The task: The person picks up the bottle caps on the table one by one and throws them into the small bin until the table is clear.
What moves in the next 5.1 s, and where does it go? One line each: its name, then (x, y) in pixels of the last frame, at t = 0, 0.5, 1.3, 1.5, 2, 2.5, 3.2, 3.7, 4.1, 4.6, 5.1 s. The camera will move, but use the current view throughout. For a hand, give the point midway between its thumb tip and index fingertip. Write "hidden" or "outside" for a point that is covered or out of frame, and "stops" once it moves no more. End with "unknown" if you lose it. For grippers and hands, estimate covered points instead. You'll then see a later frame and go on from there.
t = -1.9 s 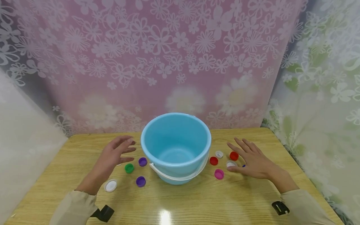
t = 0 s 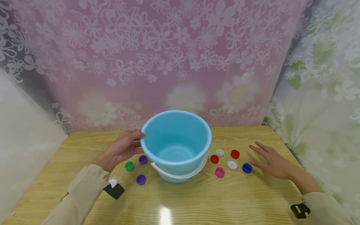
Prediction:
blue bottle cap: (247, 168) (247, 168) (247, 168) (247, 167) (248, 168) (248, 168) (250, 158) (246, 133) (234, 122) (211, 119) (196, 124)
right hand: (253, 153) (255, 158) (245, 168) (245, 169) (247, 170) (247, 170) (250, 160) (247, 134) (234, 124) (212, 122) (198, 125)

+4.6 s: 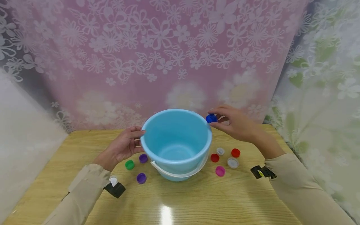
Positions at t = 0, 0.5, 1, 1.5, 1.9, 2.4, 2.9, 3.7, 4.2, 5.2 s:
blue bottle cap: (212, 119) (196, 123) (187, 129) (182, 132) (181, 135) (183, 137) (182, 137) (182, 138) (183, 138) (185, 160)
right hand: (212, 121) (198, 124) (188, 130) (183, 134) (182, 136) stops

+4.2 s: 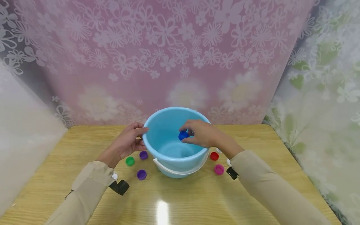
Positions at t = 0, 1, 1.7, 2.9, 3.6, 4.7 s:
blue bottle cap: (184, 136) (186, 157) stops
red bottle cap: (236, 153) (236, 153) (236, 153) (235, 153) (236, 152) (232, 118)
right hand: (185, 137) (185, 136) (225, 118) (236, 153) (237, 152) (231, 119)

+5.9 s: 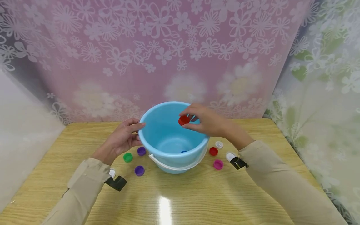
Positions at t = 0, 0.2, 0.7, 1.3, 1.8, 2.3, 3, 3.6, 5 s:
red bottle cap: (184, 121) (182, 123) (183, 126) (183, 129) (183, 149) stops
right hand: (186, 123) (183, 125) (183, 128) (183, 130) (184, 129) (200, 113) (232, 143) (232, 158) (233, 157)

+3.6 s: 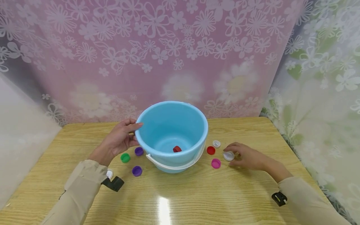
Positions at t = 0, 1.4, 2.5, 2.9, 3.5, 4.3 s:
large white bottle cap: (228, 156) (231, 155) (227, 124) (220, 113) (196, 109) (178, 118)
right hand: (229, 157) (231, 155) (227, 124) (222, 113) (197, 111) (179, 119)

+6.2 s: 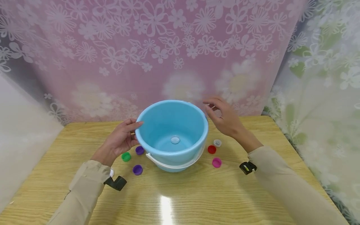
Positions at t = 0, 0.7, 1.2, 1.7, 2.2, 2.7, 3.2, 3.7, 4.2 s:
small white bottle cap: (217, 143) (217, 143) (217, 144) (218, 143) (218, 141) (222, 119) (214, 103) (190, 108) (174, 116)
right hand: (207, 106) (220, 141) (218, 144) (218, 145) (219, 141) (222, 119) (214, 104) (191, 109) (175, 116)

